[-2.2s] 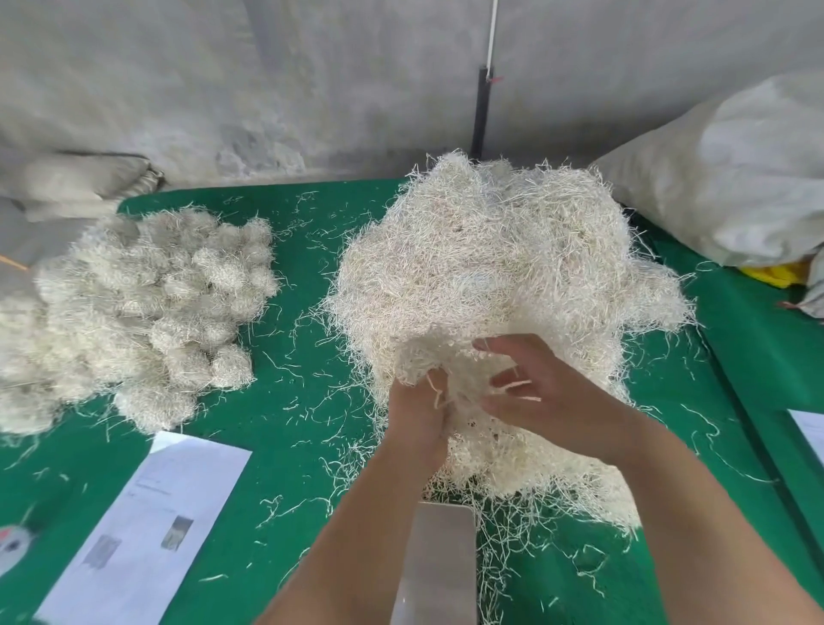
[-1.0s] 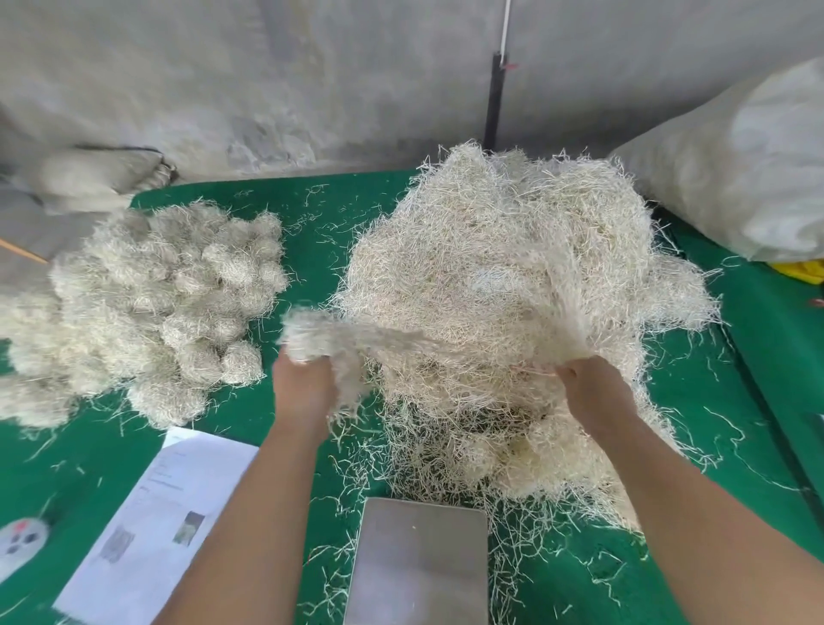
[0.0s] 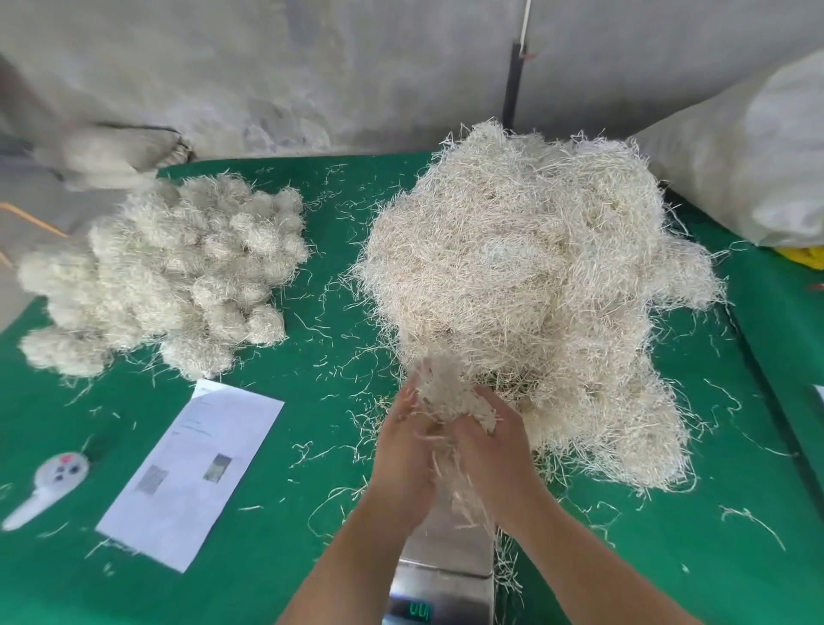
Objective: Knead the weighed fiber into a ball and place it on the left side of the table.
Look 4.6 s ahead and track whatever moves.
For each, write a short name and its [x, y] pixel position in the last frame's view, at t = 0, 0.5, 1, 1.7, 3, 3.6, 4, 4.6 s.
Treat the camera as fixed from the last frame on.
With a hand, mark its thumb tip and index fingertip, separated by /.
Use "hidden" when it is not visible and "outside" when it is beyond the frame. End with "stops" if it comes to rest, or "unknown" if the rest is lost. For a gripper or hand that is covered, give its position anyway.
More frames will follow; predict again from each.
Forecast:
clump of pale fiber: [447, 402] [421, 418] [420, 478] [443, 480] stops
left hand: [439, 421]/[446, 387] [392, 387]/[439, 410] [382, 487]/[363, 443] [431, 482]/[427, 439] [428, 432]/[426, 400] [467, 408]/[448, 348] [443, 311]/[453, 308] [345, 307]/[387, 319]
right hand: [450, 418]/[448, 385] [430, 418]/[441, 387] [430, 496]/[454, 439] [427, 485]/[453, 425] [499, 433]/[488, 375] [477, 357]/[488, 369] [460, 384]/[497, 309] [527, 361]/[515, 377]

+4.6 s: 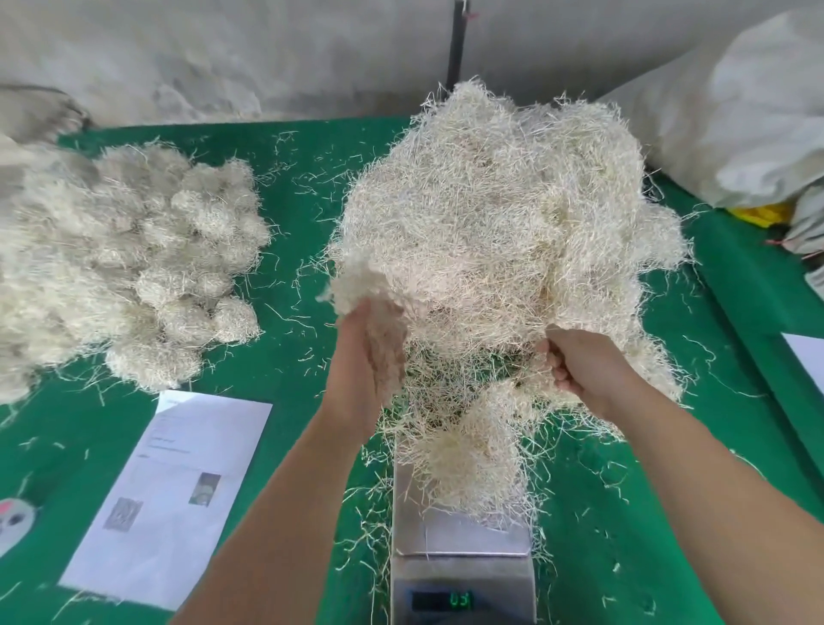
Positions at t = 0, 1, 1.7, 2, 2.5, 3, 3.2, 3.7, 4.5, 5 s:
clump of pale fiber: [466, 464] [479, 469] [481, 485] [481, 485] [481, 485] [460, 459] [463, 404] [489, 323] [495, 255] [484, 317]
left hand: [373, 297]/[411, 305] [452, 451]/[452, 408] [459, 450]/[459, 403] [463, 451]/[467, 411] [449, 449]/[454, 411] [473, 426]/[456, 411] [448, 387]/[454, 403] [439, 300]/[508, 311] [504, 222]/[521, 175] [482, 251]/[520, 282]
right hand: [547, 336]/[535, 354] [505, 476]/[488, 400] [478, 462]/[482, 400] [478, 460]/[487, 393] [471, 469]/[486, 391] [459, 475]/[450, 431] [445, 444]/[476, 369] [490, 263]/[515, 264] [498, 220]/[451, 224] [487, 248]/[456, 312]

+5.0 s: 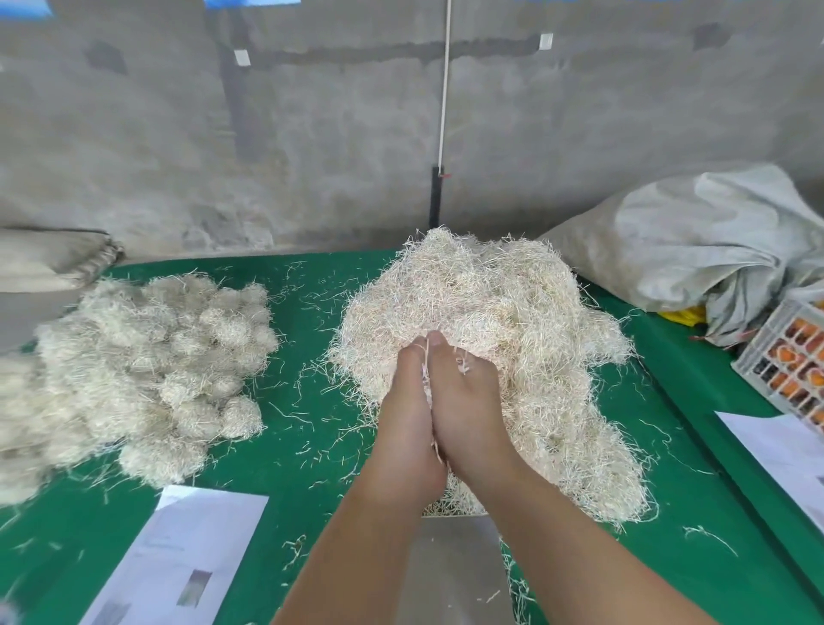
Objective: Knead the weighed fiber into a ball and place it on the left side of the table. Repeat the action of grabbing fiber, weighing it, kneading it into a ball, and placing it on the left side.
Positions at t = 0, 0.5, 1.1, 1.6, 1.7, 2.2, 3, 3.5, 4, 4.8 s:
clump of pale fiber: [431, 376] [421, 367] [378, 387] [352, 398] [293, 391] [225, 337] [233, 330] stops
clump of pale fiber: hidden hidden hidden hidden hidden hidden hidden [463, 407] [447, 400] [420, 402]
left hand: [430, 338]/[458, 358] [403, 342]/[433, 355] [432, 353]/[429, 341] [349, 404]/[350, 385] [287, 397]/[279, 361] [235, 331]/[234, 309] [489, 438]/[481, 415] [448, 414]/[448, 409] [456, 375]/[456, 383] [416, 374]/[422, 378]
right hand: [431, 335]/[417, 377] [425, 347]/[396, 355] [424, 363]/[409, 376] [377, 370]/[404, 338] [383, 379]/[407, 351] [416, 419]/[422, 399] [515, 425]/[524, 433] [471, 435]/[508, 395] [450, 409]/[443, 399] [485, 482]/[486, 470]

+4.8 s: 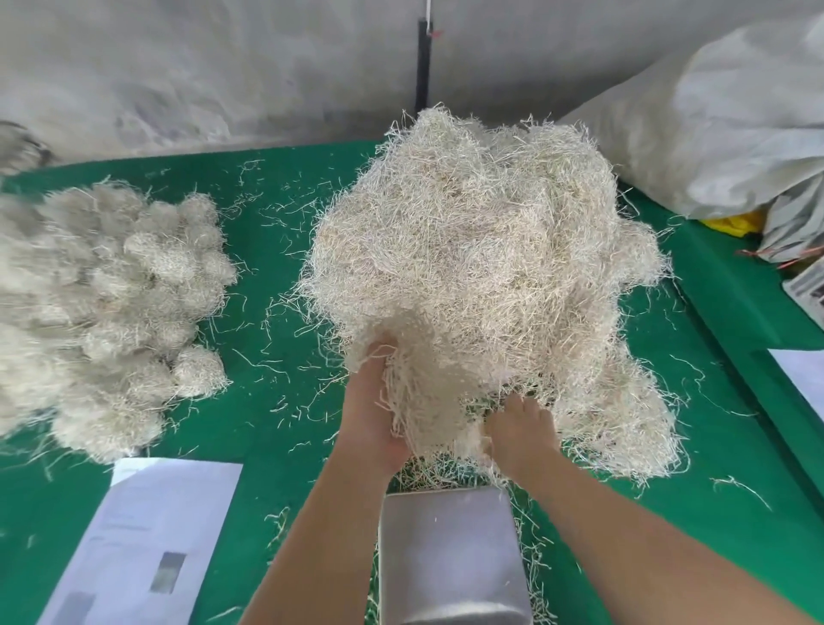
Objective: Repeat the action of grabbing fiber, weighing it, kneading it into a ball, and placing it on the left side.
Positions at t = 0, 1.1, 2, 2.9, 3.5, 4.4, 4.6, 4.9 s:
clump of pale fiber: [418, 384] [385, 417] [413, 423] [443, 541] [457, 589] [448, 528] [446, 494] [429, 434]
left hand: [411, 347]/[420, 346] [369, 388]/[381, 388] [391, 390]/[418, 386] [375, 570]/[360, 508] [445, 558]/[449, 506] [460, 544]/[445, 513] [458, 488]/[442, 464] [434, 411]/[433, 371]
right hand: [494, 443]/[495, 427] [528, 362]/[533, 357] [500, 354]/[514, 309] [478, 569]/[476, 489] [449, 606]/[455, 501] [463, 574]/[460, 510] [452, 522]/[440, 470] [455, 439]/[437, 344]

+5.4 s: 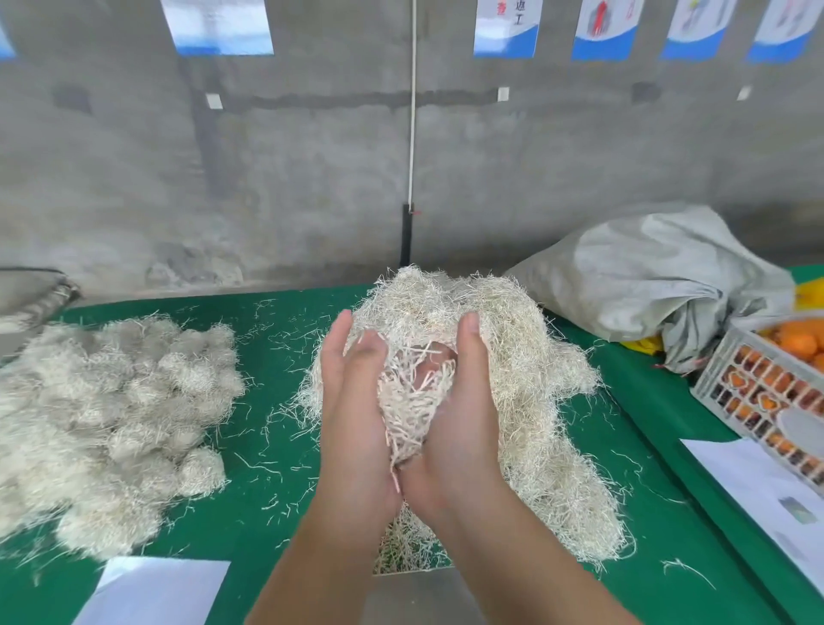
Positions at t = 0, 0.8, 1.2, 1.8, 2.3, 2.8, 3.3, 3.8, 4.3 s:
clump of pale fiber: [412, 397] [404, 364] [388, 387] [401, 417] [406, 417] [367, 418] [336, 419] hidden hidden
left hand: [382, 340]/[356, 305] [427, 361]/[397, 306] [395, 354]/[399, 343] [379, 346]/[365, 326] [400, 373]/[429, 385] [391, 384]/[415, 389] [341, 408]/[350, 425] [179, 399]/[154, 339] [444, 508]/[439, 469]
right hand: [447, 308]/[386, 332] [407, 326]/[389, 344] [401, 358]/[377, 381] [398, 371]/[387, 352] [402, 366]/[413, 420] [392, 379]/[375, 405] [336, 420]/[349, 378] [355, 438]/[344, 437] [473, 494]/[493, 454]

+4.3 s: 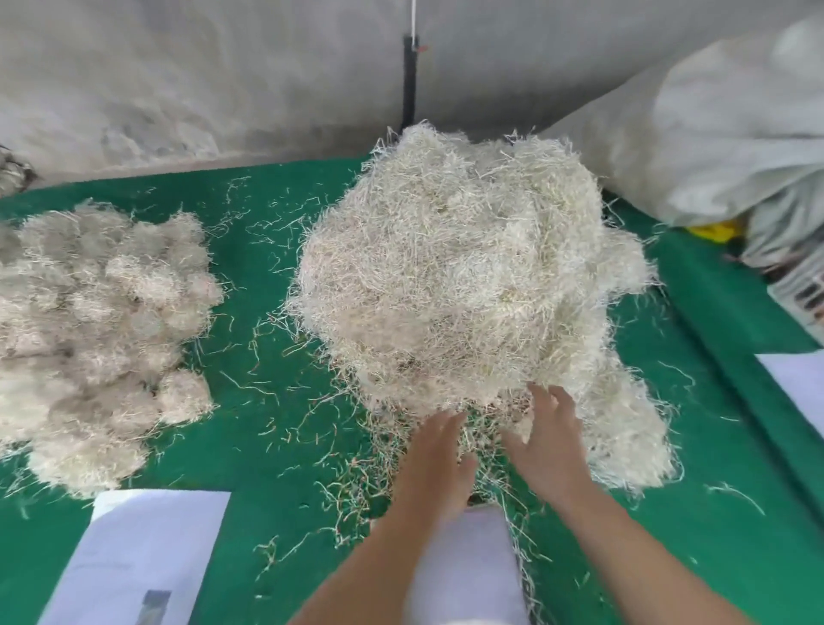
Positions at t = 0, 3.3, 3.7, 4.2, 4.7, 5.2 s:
clump of pale fiber: hidden [405, 358] [365, 362] [397, 361] [411, 376] [434, 408]
left hand: [469, 448]/[463, 401] [363, 367]/[337, 336] [298, 338]/[294, 340] [358, 313]/[387, 333] [364, 346]/[369, 351] [413, 460]/[401, 396]
right hand: [503, 430]/[530, 381] [545, 382]/[530, 357] [559, 404]/[574, 377] [405, 441]/[420, 373] [514, 373]/[502, 363] [510, 362]/[509, 355]

